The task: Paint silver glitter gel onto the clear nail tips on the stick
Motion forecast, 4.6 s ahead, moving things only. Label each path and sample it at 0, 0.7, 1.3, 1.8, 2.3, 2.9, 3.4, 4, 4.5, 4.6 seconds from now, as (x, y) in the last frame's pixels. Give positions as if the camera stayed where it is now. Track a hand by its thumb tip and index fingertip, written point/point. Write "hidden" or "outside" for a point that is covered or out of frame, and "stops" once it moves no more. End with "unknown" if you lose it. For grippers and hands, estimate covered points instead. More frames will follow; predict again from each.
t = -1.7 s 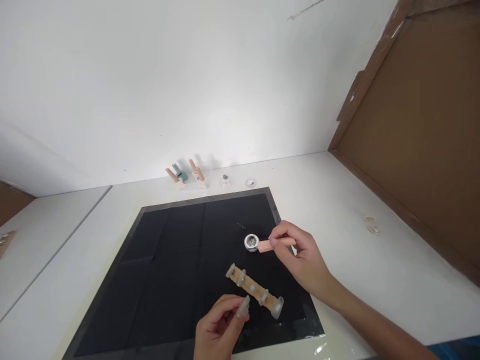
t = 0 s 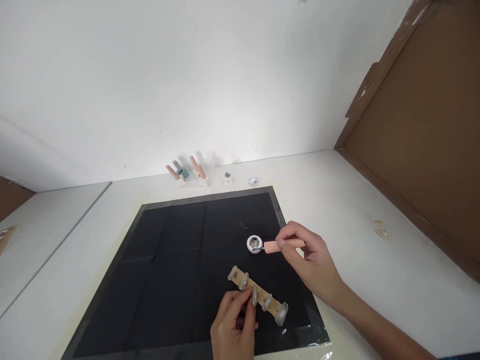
pink-handled gel brush: (280, 246) (279, 246) (278, 248) (277, 250) (277, 250) (277, 250) (275, 238) (261, 244) (258, 235) (259, 233)
clear nail tip on metal peg: (267, 301) (267, 301) (267, 301) (269, 300) (275, 309) (274, 316) (250, 282) (222, 244) (225, 252) (225, 250)
left hand: (255, 297)/(256, 292) (257, 296)/(258, 291) (265, 313)/(266, 309) (267, 303)/(269, 299) (270, 314)/(272, 307) (273, 319)/(276, 323) unknown
right hand: (280, 238)/(280, 249) (279, 239)/(280, 250) (278, 241)/(278, 252) (276, 242)/(277, 253) (277, 242)/(278, 253) (276, 243)/(278, 253) (273, 235)/(273, 237) (258, 243)/(258, 252) (255, 233)/(256, 240) (257, 228)/(258, 235)

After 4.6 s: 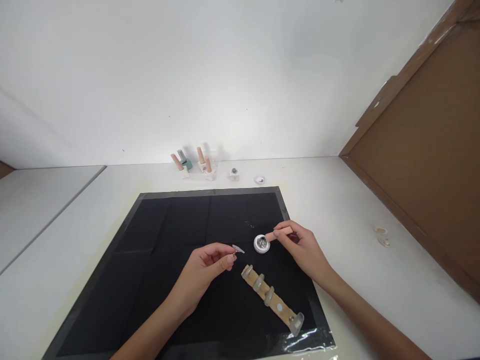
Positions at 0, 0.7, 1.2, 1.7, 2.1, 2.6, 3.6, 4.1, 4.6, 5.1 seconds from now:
pink-handled gel brush: (276, 234) (286, 230) (282, 259) (279, 267) (286, 263) (282, 269) (283, 275) (286, 279) (283, 271) (284, 273)
clear nail tip on metal peg: (238, 249) (236, 244) (243, 268) (248, 269) (246, 272) (251, 278) (256, 283) (256, 284) (258, 289) (254, 290)
left hand: (236, 255)/(239, 253) (234, 250)/(236, 251) (245, 274)/(244, 274) (249, 279)/(246, 279) (247, 278)/(243, 278) (251, 283)/(246, 280) (251, 284)/(249, 286) (251, 284)/(248, 286) (254, 289)/(250, 290) (254, 291)/(249, 288)
right hand: (274, 229)/(274, 236) (290, 217)/(286, 229) (284, 260)/(277, 256) (286, 272)/(275, 274) (288, 268)/(284, 265) (281, 271)/(278, 275) (283, 276)/(283, 284) (284, 276)/(285, 283) (283, 269)/(282, 278) (281, 273)/(283, 278)

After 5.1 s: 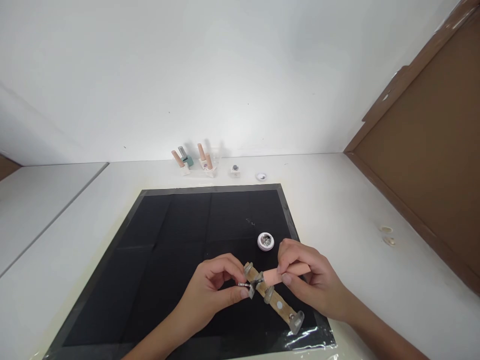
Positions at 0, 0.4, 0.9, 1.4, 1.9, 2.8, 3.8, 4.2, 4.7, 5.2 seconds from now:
pink-handled gel brush: (282, 274) (282, 275) (280, 277) (280, 279) (279, 276) (281, 275) (287, 284) (286, 267) (288, 239) (283, 240)
clear nail tip on metal peg: (251, 290) (250, 289) (251, 290) (250, 290) (250, 288) (249, 285) (256, 287) (257, 290) (253, 287) (247, 278)
left hand: (251, 291)/(246, 288) (251, 295)/(246, 290) (252, 294)/(247, 289) (252, 292)/(247, 286) (252, 294)/(247, 286) (251, 292)/(245, 282) (252, 292)/(250, 289) (252, 295)/(252, 292) (249, 286)/(248, 278) (243, 273)/(245, 271)
right hand: (279, 273)/(280, 279) (279, 273)/(281, 281) (278, 276)/(279, 282) (278, 277)/(279, 283) (277, 274)/(279, 282) (279, 272)/(280, 280) (283, 278)/(285, 287) (285, 265)/(286, 275) (287, 235)/(287, 244) (280, 236)/(279, 245)

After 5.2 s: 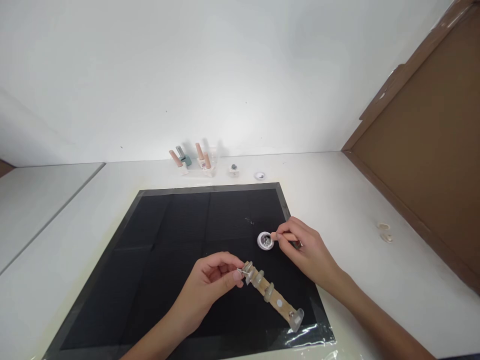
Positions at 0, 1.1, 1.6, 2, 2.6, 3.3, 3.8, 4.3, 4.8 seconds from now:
pink-handled gel brush: (283, 237) (285, 265) (280, 262) (280, 260) (280, 266) (286, 263) (284, 264) (285, 264) (289, 264)
left hand: (244, 270)/(245, 268) (247, 270)/(247, 270) (244, 268)/(246, 271) (246, 268)/(249, 274) (253, 271)/(253, 276) (252, 272)/(253, 279) (252, 272)/(252, 280) stops
right hand: (280, 234)/(280, 243) (284, 262)/(284, 269) (284, 265)/(278, 261) (286, 264)/(280, 266) (288, 270)/(282, 276) (296, 267)/(285, 275) (295, 267)/(282, 276) (296, 267)/(284, 278) (297, 266)/(288, 275)

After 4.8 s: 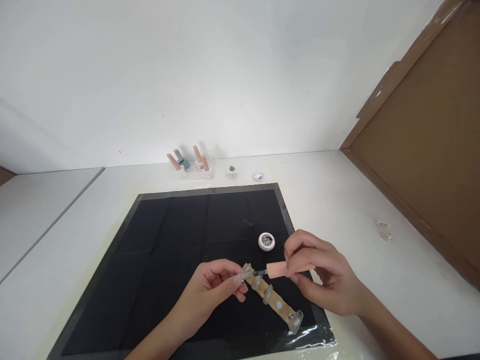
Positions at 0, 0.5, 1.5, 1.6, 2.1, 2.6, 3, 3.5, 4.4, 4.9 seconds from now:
pink-handled gel brush: (286, 268) (286, 269) (290, 271) (287, 276) (285, 284) (286, 283) (284, 282) (286, 284) (287, 253) (291, 244)
clear nail tip on metal peg: (246, 275) (245, 277) (249, 285) (251, 286) (255, 287) (255, 287) (256, 286) (257, 287) (254, 288) (248, 288)
left hand: (246, 275)/(247, 282) (247, 275)/(248, 283) (248, 280)/(249, 282) (249, 280)/(250, 281) (247, 283)/(250, 285) (246, 286)/(250, 287) (246, 287)/(250, 288) (248, 287)/(250, 290) (251, 284)/(249, 286) (253, 290)/(248, 286)
right hand: (294, 269)/(284, 279) (297, 271)/(287, 282) (300, 272)/(293, 285) (298, 277)/(289, 291) (296, 284)/(287, 301) (299, 282)/(290, 298) (297, 281)/(287, 298) (298, 280)/(286, 296) (295, 256)/(285, 266) (298, 246)/(292, 253)

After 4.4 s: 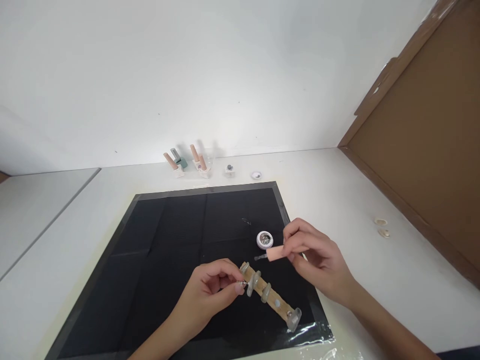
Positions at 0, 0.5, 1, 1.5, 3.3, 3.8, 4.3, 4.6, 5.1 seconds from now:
pink-handled gel brush: (283, 251) (288, 242) (299, 250) (310, 256) (309, 249) (306, 250) (306, 253) (305, 253) (300, 253)
wooden nail tip holder stick: (269, 293) (269, 293) (269, 293) (269, 293) (269, 293) (269, 293) (274, 297) (274, 298) (280, 304)
clear nail tip on metal peg: (251, 286) (243, 285) (263, 322) (278, 333) (284, 305) stops
wide clear nail tip on metal peg: (294, 318) (294, 318) (294, 318) (294, 318) (294, 318) (294, 318) (295, 316) (292, 317) (274, 323)
left hand: (247, 283)/(245, 285) (249, 288)/(244, 285) (271, 332)/(268, 335) (296, 358)/(288, 343) (293, 314)/(288, 310) unknown
right hand: (292, 254)/(281, 264) (294, 243)/(288, 251) (302, 249)/(300, 257) (313, 255)/(313, 265) (312, 249)/(314, 260) (310, 250)/(310, 259) (310, 251)/(309, 262) (309, 249)/(307, 260) (303, 248)/(301, 257)

